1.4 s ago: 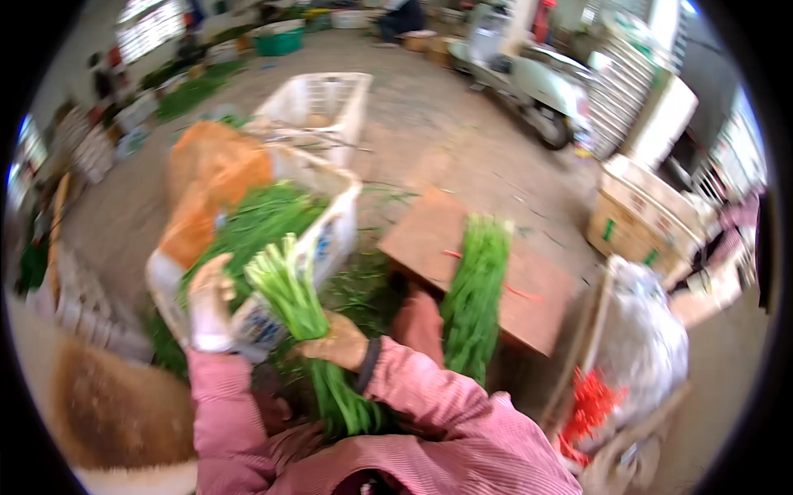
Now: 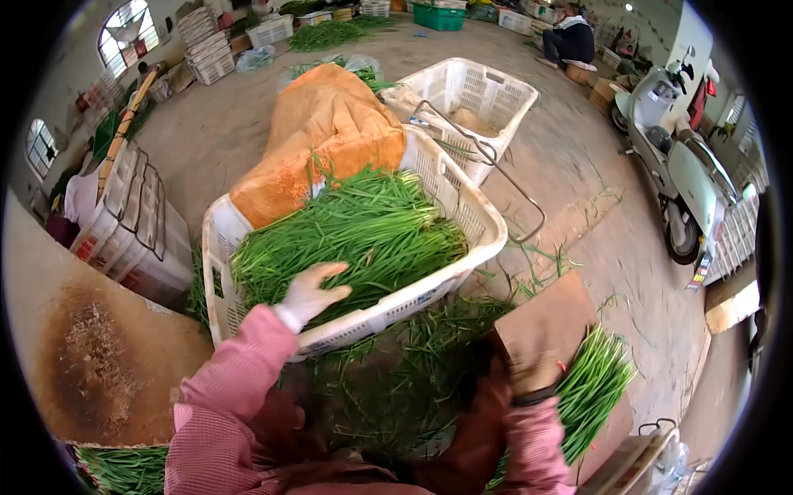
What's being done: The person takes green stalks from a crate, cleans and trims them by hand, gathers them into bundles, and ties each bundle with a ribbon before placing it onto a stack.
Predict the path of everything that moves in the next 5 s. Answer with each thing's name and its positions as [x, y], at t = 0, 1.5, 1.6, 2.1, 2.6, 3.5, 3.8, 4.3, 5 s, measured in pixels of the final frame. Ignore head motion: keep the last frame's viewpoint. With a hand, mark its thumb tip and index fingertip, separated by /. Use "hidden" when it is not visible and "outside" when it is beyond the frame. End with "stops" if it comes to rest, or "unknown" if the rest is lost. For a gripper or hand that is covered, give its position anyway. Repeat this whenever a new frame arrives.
bunch of green stalks: hidden [350, 202] [348, 200] [337, 220] [116, 173] [209, 434] [245, 475] [253, 476] [247, 482]
left hand: [349, 287]/[346, 264] [348, 226]/[345, 200] [351, 230]/[349, 202] [346, 259]/[332, 226] [137, 292]/[63, 172] outside/[241, 445] outside outside outside
right hand: [536, 349]/[545, 329] [367, 208]/[369, 194] [363, 198]/[369, 181] [322, 206]/[332, 191] [103, 179]/[116, 98] [183, 436]/[195, 397] [317, 374]/[293, 360] outside/[294, 493] [332, 453]/[328, 448]

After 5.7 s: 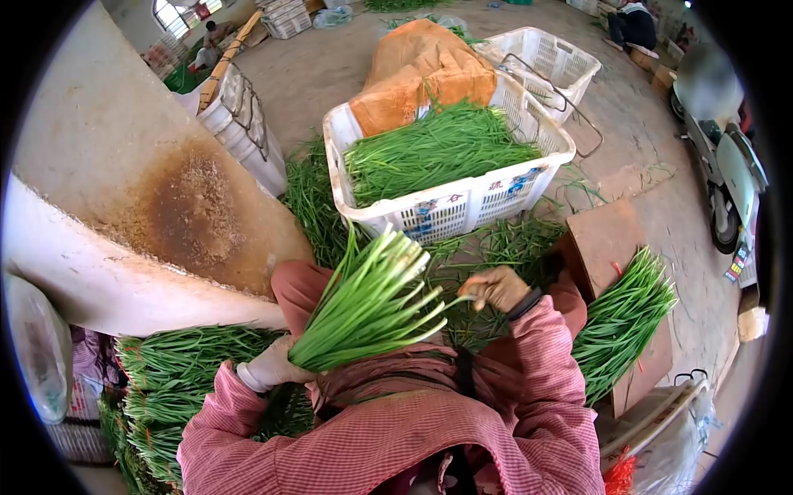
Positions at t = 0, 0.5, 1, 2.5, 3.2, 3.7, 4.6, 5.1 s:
bunch of green stalks: [349, 317] [345, 322] [350, 309] [400, 322] [391, 323] [396, 323] [407, 330] [407, 328]
left hand: [323, 378]/[331, 352] [325, 384]/[345, 366] [344, 369]/[353, 342] [390, 358]/[388, 335] [387, 349]/[387, 331] [377, 338]/[390, 333] [390, 352]/[398, 319] [383, 325]/[397, 313]
right hand: [464, 293]/[457, 289] [430, 309]/[425, 315] [435, 289]/[420, 288] [458, 311]/[450, 323] [411, 306]/[412, 312] [433, 298]/[424, 309] [445, 299]/[423, 269] [430, 300]/[420, 277]

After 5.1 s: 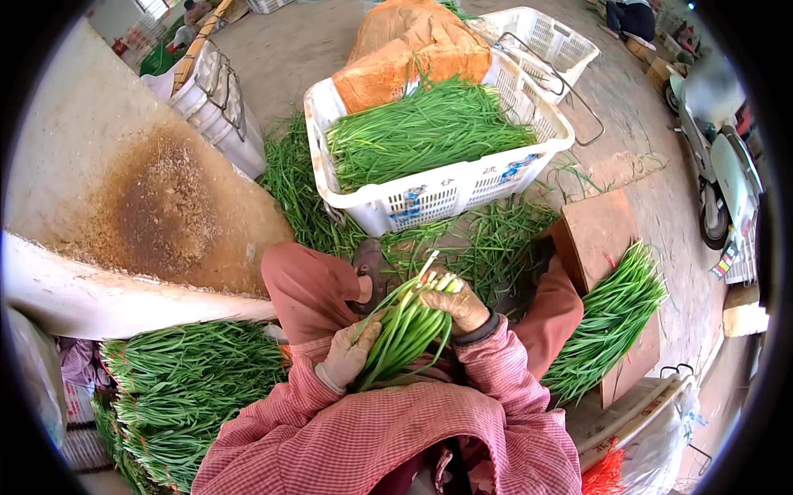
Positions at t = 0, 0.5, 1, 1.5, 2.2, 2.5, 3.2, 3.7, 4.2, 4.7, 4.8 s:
bunch of green stalks: [401, 332] [383, 336] [397, 322] [395, 317] [390, 317] [367, 343] [296, 176] [303, 213] [291, 251] [222, 247] [309, 252]
left hand: [375, 328]/[388, 313] [350, 310]/[358, 274] [386, 298]/[386, 287] [415, 313]/[443, 298] [416, 319]/[440, 292] [412, 306]/[427, 302] [218, 68]/[211, 61] [193, 145]/[192, 129] [171, 209]/[175, 175] [271, 324]/[273, 299] [403, 367]/[429, 356]
right hand: [426, 304]/[415, 277] [433, 293]/[423, 271] [423, 285]/[409, 258] [423, 275]/[441, 219] [458, 243]/[470, 198] [385, 265]/[379, 238] [497, 258]/[506, 236] [426, 373]/[418, 356] [369, 313]/[402, 205] [474, 288]/[485, 276] [469, 297]/[480, 276]

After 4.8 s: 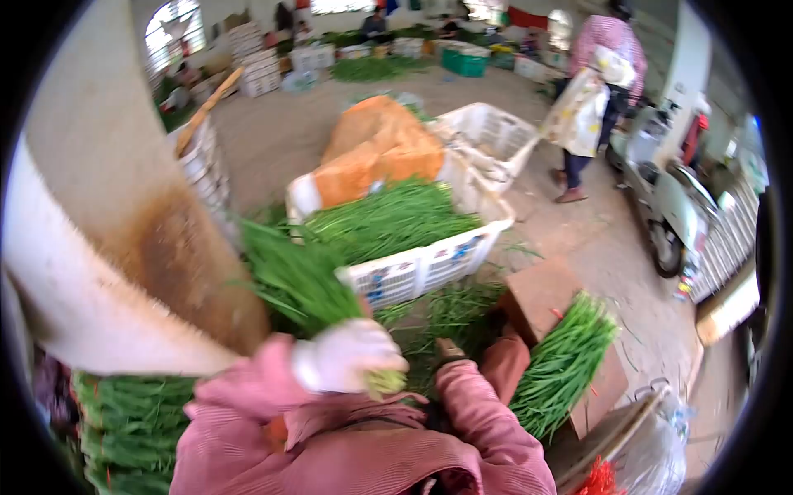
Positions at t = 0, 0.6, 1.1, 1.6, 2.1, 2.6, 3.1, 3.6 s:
bunch of green stalks: [310, 295] [347, 324] [329, 292] [273, 293] [216, 263] [427, 309] [468, 309] [588, 353]
left hand: [378, 382]/[397, 370] [389, 406]/[392, 403] [408, 404]/[413, 405] [288, 279]/[284, 277] [175, 239]/[179, 214] [418, 270]/[411, 238] [440, 249]/[458, 243] [560, 290]/[552, 285]
right hand: [430, 360]/[438, 342] [387, 320]/[376, 297] [282, 296]/[290, 291] [291, 307]/[284, 255] [249, 294]/[240, 221] [430, 332]/[432, 319] [463, 332]/[471, 311] [596, 322]/[608, 326]

